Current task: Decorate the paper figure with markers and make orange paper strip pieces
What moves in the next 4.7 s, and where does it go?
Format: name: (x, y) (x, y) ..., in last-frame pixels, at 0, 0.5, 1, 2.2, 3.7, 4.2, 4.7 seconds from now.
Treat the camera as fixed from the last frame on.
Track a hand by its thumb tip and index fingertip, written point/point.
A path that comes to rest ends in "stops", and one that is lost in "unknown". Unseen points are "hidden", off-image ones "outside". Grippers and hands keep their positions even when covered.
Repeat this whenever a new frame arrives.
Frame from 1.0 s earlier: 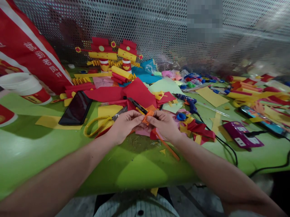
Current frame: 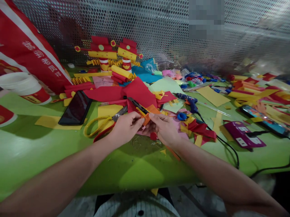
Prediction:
small folded orange paper strip: (146, 119) (147, 117) (146, 116) (145, 113) (141, 112) (140, 109) (136, 106)
blue hot glue gun: (189, 101) (189, 101) (189, 101) (189, 101) hidden (206, 82) (172, 104)
left hand: (144, 121)/(143, 125) (145, 119)/(143, 123) (146, 119)/(143, 118) (145, 119)/(146, 116) (139, 116)/(140, 113) (138, 114)/(140, 109) (136, 112)/(137, 107)
right hand: (147, 115)/(145, 125) (142, 120)/(147, 124) (145, 116)/(147, 122) (146, 116)/(147, 121) unknown

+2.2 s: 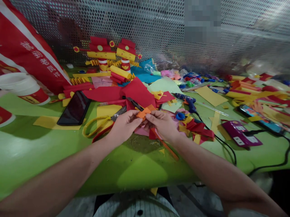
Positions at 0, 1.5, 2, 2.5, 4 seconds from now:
small folded orange paper strip: (143, 113) (140, 112) (138, 109) (135, 106) (134, 106)
blue hot glue gun: (187, 100) hidden (203, 82) (170, 103) (160, 110)
left hand: (144, 119)/(145, 116) (138, 116)/(139, 113) (137, 114)/(139, 109) (135, 112)/(136, 107) (137, 111)/(139, 107)

